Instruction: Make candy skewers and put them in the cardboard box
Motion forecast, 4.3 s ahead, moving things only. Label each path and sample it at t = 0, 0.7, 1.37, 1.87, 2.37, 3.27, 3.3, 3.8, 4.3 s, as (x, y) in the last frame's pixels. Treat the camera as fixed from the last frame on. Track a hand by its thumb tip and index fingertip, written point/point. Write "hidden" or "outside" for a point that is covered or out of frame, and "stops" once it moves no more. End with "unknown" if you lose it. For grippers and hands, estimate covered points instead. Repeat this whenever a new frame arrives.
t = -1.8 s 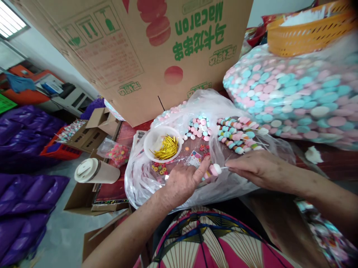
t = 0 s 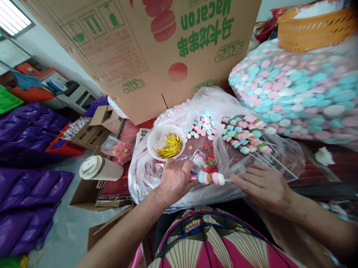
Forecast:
pastel candy skewer: (209, 178) (211, 169) (212, 150) stops
pastel candy skewer: hidden hidden hidden (242, 121) (236, 133) (223, 161) (222, 164) (224, 158) (221, 159)
clear printed candy wrapper: (194, 177) (186, 174) (196, 171) (206, 169) (197, 158) (197, 168) (197, 168) (198, 166) (197, 163)
left hand: (198, 179)/(191, 167) (197, 185)/(190, 165) (202, 178)/(196, 154) (204, 173)/(199, 178) (187, 168)/(193, 165) (189, 167)/(191, 178) (190, 166)/(192, 178) (188, 165)/(188, 178) (185, 163)/(189, 175)
right hand: (244, 181)/(229, 178) (249, 171)/(234, 170) (223, 163)/(223, 156) (213, 165)/(219, 175) unknown

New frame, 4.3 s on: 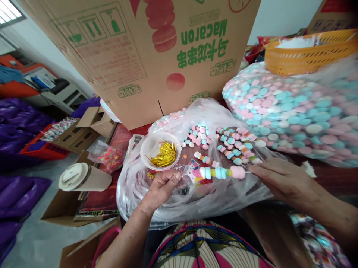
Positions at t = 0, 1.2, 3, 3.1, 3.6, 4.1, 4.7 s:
pastel candy skewer: (219, 173) (206, 184) (197, 181) (197, 176) (198, 187) (192, 180) (181, 189)
clear printed candy wrapper: (194, 176) (200, 185) (193, 181) (195, 176) (197, 185) (193, 178) (183, 186)
left hand: (182, 175)/(184, 187) (210, 205)/(202, 172) (190, 194)/(193, 176) (187, 183)/(191, 167) (204, 191)/(198, 182) (200, 185)/(199, 173) (183, 179)/(184, 185)
right hand: (264, 172)/(249, 171) (228, 179)/(225, 186) (223, 173)/(230, 180) (223, 172)/(229, 180) (211, 180)/(208, 183) (205, 172)/(209, 179) (186, 180)/(190, 180)

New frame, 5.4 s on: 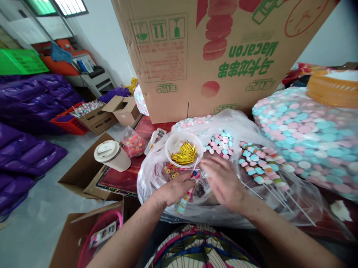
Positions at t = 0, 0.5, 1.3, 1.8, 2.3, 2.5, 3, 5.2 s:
pastel candy skewer: (185, 197) (181, 194) (175, 188) (162, 197) (171, 192) (176, 189) (179, 194) (244, 190)
clear printed candy wrapper: (185, 197) (181, 193) (174, 185) (162, 194) (171, 189) (175, 187) (179, 192) (244, 190)
gold twist tie: hidden hidden hidden hidden hidden (168, 168) (176, 171) hidden
left hand: (197, 183)/(196, 195) (189, 192)/(190, 192) (173, 167)/(173, 169) (164, 175)/(163, 176) unknown
right hand: (208, 177)/(199, 173) (196, 190)/(198, 196) (187, 160)/(187, 166) (180, 153)/(183, 153) (196, 153)/(191, 154) (182, 166)/(176, 166) (184, 174)/(179, 154) (250, 194)/(248, 196)

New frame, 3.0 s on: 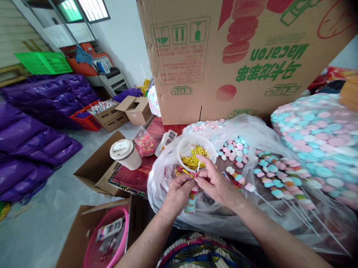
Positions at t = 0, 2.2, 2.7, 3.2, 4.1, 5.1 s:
pastel candy skewer: (192, 199) (264, 203) hidden hidden hidden hidden
pastel candy skewer: hidden hidden hidden hidden (294, 161) (290, 169)
clear printed candy wrapper: (192, 197) (264, 203) hidden hidden hidden hidden
clear printed candy wrapper: hidden hidden hidden (222, 180) (232, 182) (223, 176)
right hand: (198, 178)/(193, 157) (271, 208)/(268, 211) unknown

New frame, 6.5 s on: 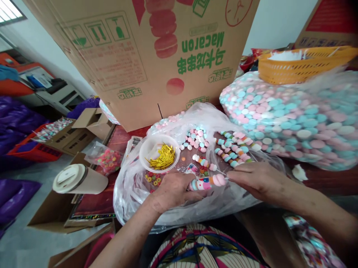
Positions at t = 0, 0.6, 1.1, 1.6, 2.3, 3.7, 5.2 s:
pastel candy skewer: (207, 183) (206, 186) (196, 197) (175, 206) (169, 201) (121, 226) (140, 211)
clear printed candy wrapper: (204, 184) (206, 187) (197, 196) (180, 202) (177, 191) (143, 218) (159, 205)
left hand: (207, 197)/(195, 185) (214, 196)/(208, 187) (199, 187)/(200, 195) (186, 193)/(185, 199) (185, 192)/(185, 199) (140, 197)/(146, 202) (158, 187)/(158, 192)
right hand: (234, 178)/(230, 183) (215, 183)/(214, 187) (204, 193)/(186, 181) (193, 187)/(175, 176) (179, 187)/(182, 194) unknown

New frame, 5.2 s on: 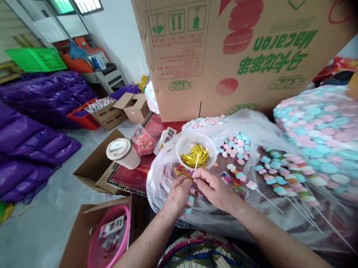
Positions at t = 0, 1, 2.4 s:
pastel candy skewer: (190, 201) (199, 223) (210, 154)
clear printed candy wrapper: (190, 199) (200, 221) (210, 156)
gold twist tie: (186, 175) (206, 200) hidden
left hand: (194, 182)/(194, 188) (206, 202)/(208, 187) (229, 190)/(222, 193)
right hand: (195, 181)/(193, 185) (205, 202)/(207, 217) (228, 203)/(230, 211)

